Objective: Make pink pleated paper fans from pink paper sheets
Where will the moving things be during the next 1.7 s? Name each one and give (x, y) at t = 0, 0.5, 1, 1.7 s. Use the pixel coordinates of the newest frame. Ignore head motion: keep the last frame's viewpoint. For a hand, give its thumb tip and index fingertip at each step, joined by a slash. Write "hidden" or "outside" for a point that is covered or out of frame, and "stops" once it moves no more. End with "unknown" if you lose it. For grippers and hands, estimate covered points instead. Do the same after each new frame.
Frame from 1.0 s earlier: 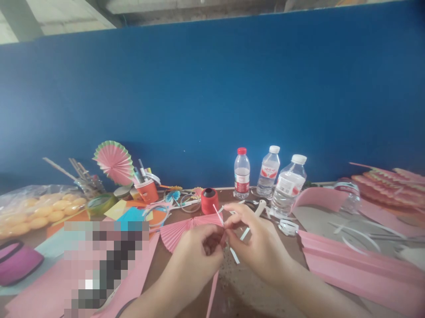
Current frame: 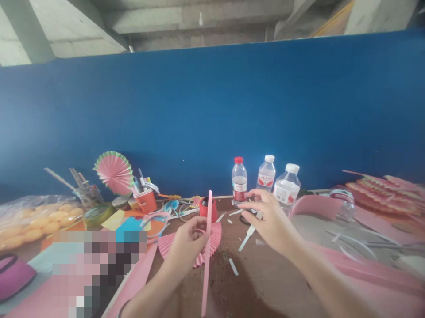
long pink paper strip: (208, 252) (212, 253) (218, 248) (218, 246)
white tape backing strip: (236, 212) (227, 228) (271, 244) (271, 244)
left hand: (211, 234)/(212, 226) (214, 234)/(214, 226) (215, 241)/(220, 230) (215, 244)/(221, 231)
right hand: (245, 212)/(237, 209) (229, 230)/(231, 218) (218, 235)/(229, 226) (219, 234)/(229, 228)

